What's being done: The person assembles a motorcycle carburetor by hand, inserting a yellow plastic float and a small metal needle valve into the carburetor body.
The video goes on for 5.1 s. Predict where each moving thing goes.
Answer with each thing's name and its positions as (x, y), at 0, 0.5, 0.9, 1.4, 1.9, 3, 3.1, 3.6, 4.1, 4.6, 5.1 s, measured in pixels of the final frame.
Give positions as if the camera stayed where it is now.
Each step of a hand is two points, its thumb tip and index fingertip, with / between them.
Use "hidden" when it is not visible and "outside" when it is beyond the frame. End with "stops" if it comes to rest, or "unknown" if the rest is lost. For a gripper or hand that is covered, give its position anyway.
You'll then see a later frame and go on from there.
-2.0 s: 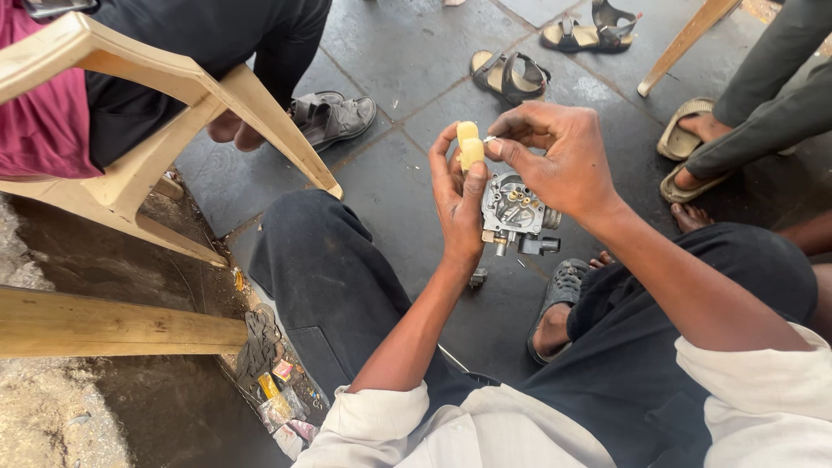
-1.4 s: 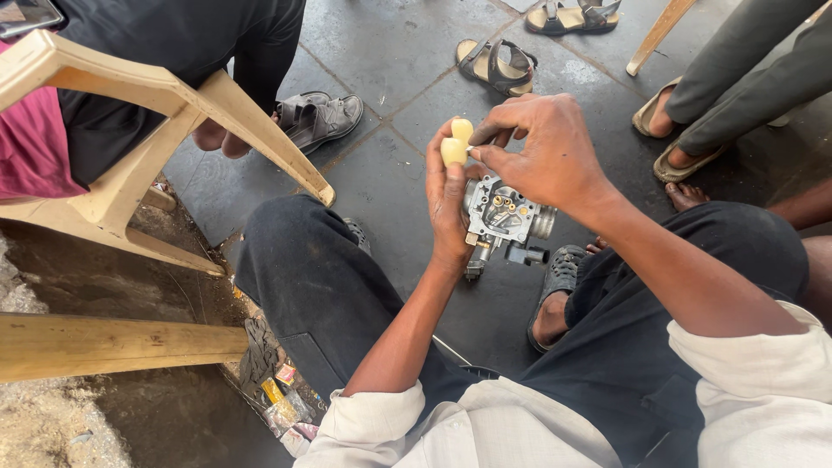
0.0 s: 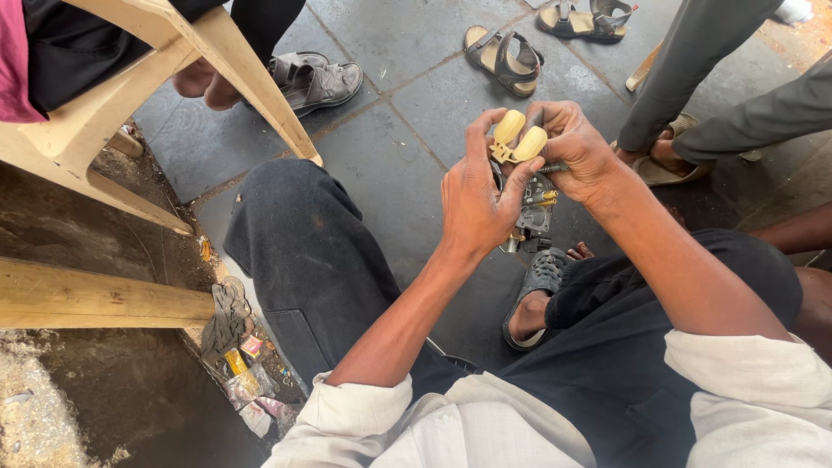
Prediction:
yellow plastic float: (517, 138) (522, 135) (522, 135) (525, 137) (526, 137) (502, 127) stops
left hand: (539, 159)/(497, 109) (540, 158)/(503, 107) (550, 163)/(503, 106) (544, 159)/(506, 112) (547, 164)/(508, 113) (510, 140)/(487, 103) (507, 143)/(490, 100) (516, 145)/(482, 92) (496, 137)/(493, 125) (492, 139)/(492, 139) (490, 137)/(499, 151)
right hand: (529, 150)/(530, 133) (528, 145)/(530, 121) (528, 145)/(526, 115) (527, 149)/(532, 120) (527, 143)/(528, 115) (510, 146)/(501, 132) (510, 148)/(495, 124) (505, 152)/(492, 130) (512, 147)/(497, 126) (509, 134)/(509, 123) (513, 139)/(528, 115)

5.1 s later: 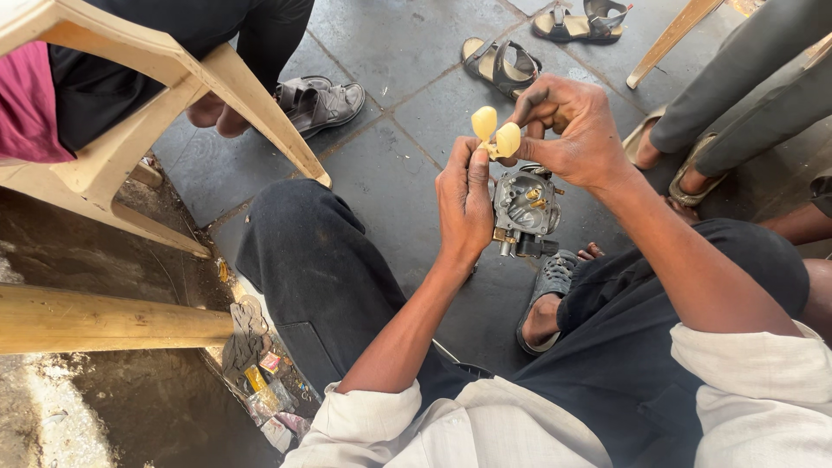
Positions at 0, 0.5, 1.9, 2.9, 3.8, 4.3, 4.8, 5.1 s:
metal carburetor body: (526, 208) (527, 208) (527, 213) (531, 213) (511, 196) (502, 189) stops
yellow plastic float: (495, 134) (506, 131) (509, 133) (514, 135) (520, 137) (510, 148) (504, 156) (500, 160)
left hand: (481, 145)/(491, 158) (486, 148)/(500, 163) (489, 149)/(504, 163) (492, 149)/(507, 167) (453, 141)/(475, 154) (441, 141)/(466, 154) stops
right hand: (503, 146)/(517, 122) (506, 146)/(538, 106) (510, 159)/(505, 137) (524, 163)/(498, 108) (534, 173)/(521, 108) (518, 185)/(518, 124) (508, 193)/(507, 136) (505, 200)/(503, 144)

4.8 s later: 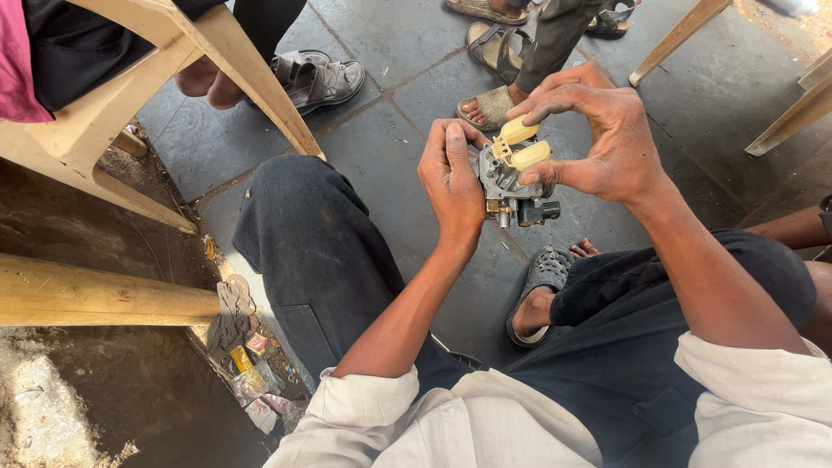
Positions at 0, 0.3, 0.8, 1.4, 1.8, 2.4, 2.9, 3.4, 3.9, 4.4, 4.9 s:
yellow plastic float: (521, 144) (517, 149) (514, 152) (514, 155) (513, 156) (512, 156) (511, 156) (511, 155) (507, 161) stops
right hand: (522, 183)/(526, 124) (519, 190)/(521, 131) (512, 195)/(518, 129) (509, 198)/(520, 143) (507, 197)/(516, 144) (507, 197)/(516, 150) (501, 192)/(509, 146) (506, 194)/(518, 156) (503, 205)/(513, 148) (500, 193)/(505, 139) (494, 181)/(494, 144)

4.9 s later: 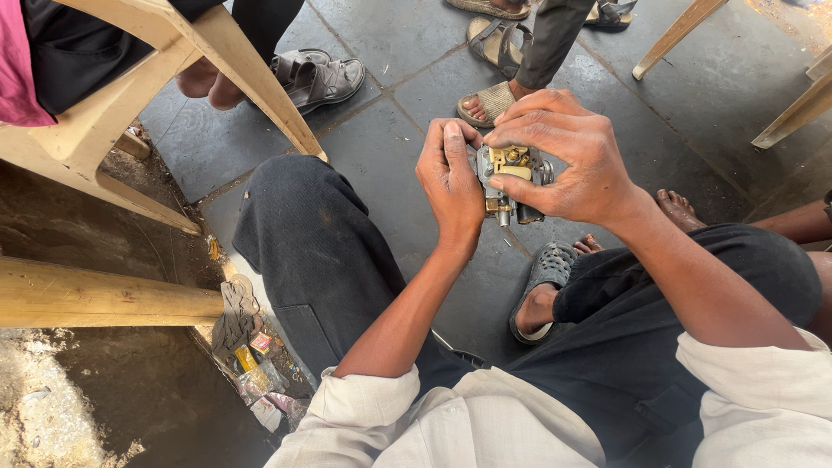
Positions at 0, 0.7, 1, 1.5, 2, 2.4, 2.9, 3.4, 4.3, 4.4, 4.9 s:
metal carburetor body: (511, 177) (511, 176) (508, 176) (507, 177) (507, 177) (513, 181) (524, 185) (534, 204) (495, 168) (495, 169) (507, 177)
yellow plastic float: (510, 161) (510, 161) (509, 162) (507, 166) (509, 165) (519, 150) (558, 144) (530, 132) (449, 136) (451, 138) (461, 141)
left hand: (451, 122)/(474, 140) (449, 124)/(472, 139) (446, 124)/(469, 138) (446, 126)/(468, 140) (448, 125)/(470, 140) (452, 124)/(475, 142) (469, 141)/(482, 141) (508, 153)/(494, 115) (450, 132)/(451, 117) (454, 137)/(452, 115) (463, 136)/(461, 120)
right hand: (494, 180)/(493, 143) (509, 190)/(507, 144) (506, 206)/(494, 142) (510, 215)/(494, 151) (509, 213)/(499, 144) (530, 177)/(521, 129) (587, 159)/(568, 119) (556, 154)/(549, 117) (474, 197)/(496, 143) (476, 195)/(489, 146) (483, 179)/(488, 156)

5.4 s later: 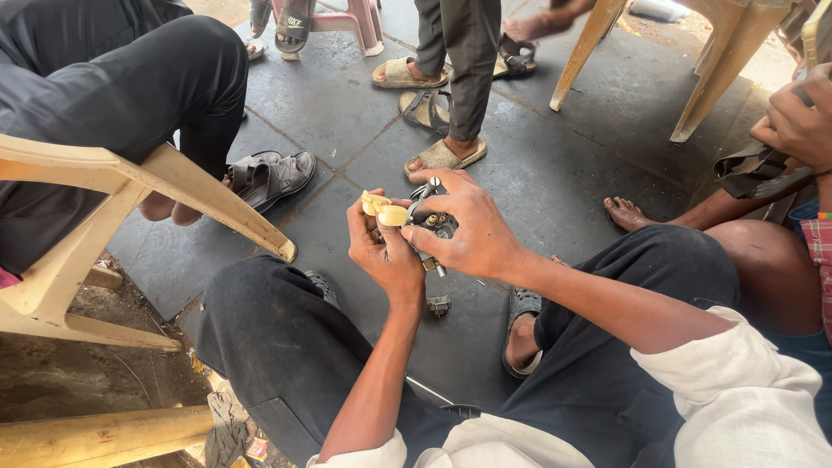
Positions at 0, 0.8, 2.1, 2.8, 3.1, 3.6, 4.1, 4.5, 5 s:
metal carburetor body: (433, 230) (437, 231) (436, 231) (444, 237) (446, 238) (457, 247) (459, 255) (458, 255) (452, 279)
yellow plastic float: (385, 209) (396, 213) (388, 208) (396, 202) (405, 201) (419, 206) (417, 212) (420, 209) (407, 210)
left hand: (382, 205)/(382, 191) (391, 204)/(389, 193) (388, 204)/(387, 191) (392, 206)/(394, 191) (400, 201)/(402, 193) (416, 203)/(423, 194) stops
right hand: (410, 238)/(414, 218) (442, 248)/(423, 222) (427, 241)/(421, 225) (438, 234)/(426, 218) (441, 205)/(438, 202) (430, 198)/(436, 185) (437, 199)/(435, 178) (424, 199)/(422, 183) (406, 206)/(405, 197)

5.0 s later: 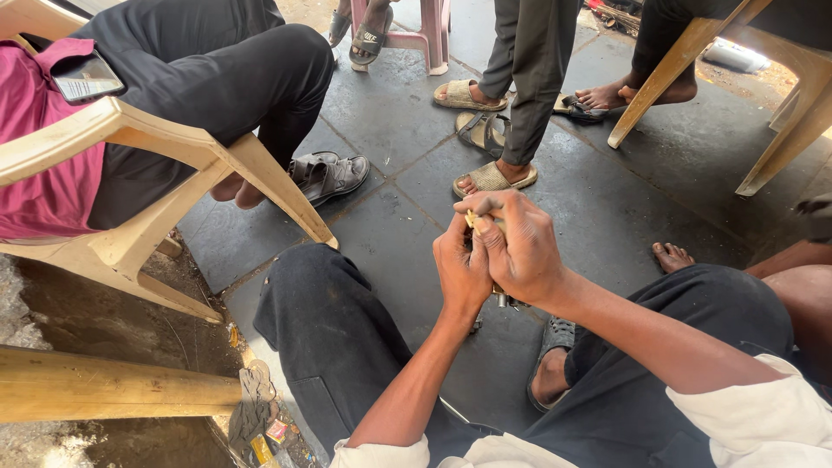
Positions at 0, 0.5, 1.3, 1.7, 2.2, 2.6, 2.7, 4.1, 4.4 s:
metal carburetor body: (504, 294) (513, 271) (528, 297) (529, 282) (530, 283) (510, 268) (505, 262) (423, 251) (416, 261)
yellow plastic float: (473, 221) (483, 224) (494, 229) (530, 210) (530, 212) (486, 196) (470, 192) hidden hidden
left hand: (484, 217)/(487, 209) (479, 217)/(484, 218) (497, 227)/(500, 225) (504, 230)/(498, 204) (513, 233)/(509, 221) (472, 214)/(478, 206) (458, 212)/(469, 204) (364, 222)/(388, 230) (351, 232)/(376, 239)
right hand: (478, 217)/(477, 208) (496, 200)/(501, 191) (490, 212)/(492, 207) (510, 197)/(517, 193) (502, 191)/(505, 180) (514, 188)/(518, 176) (510, 197)/(514, 185) (430, 285)/(432, 283) (384, 342)/(385, 340)

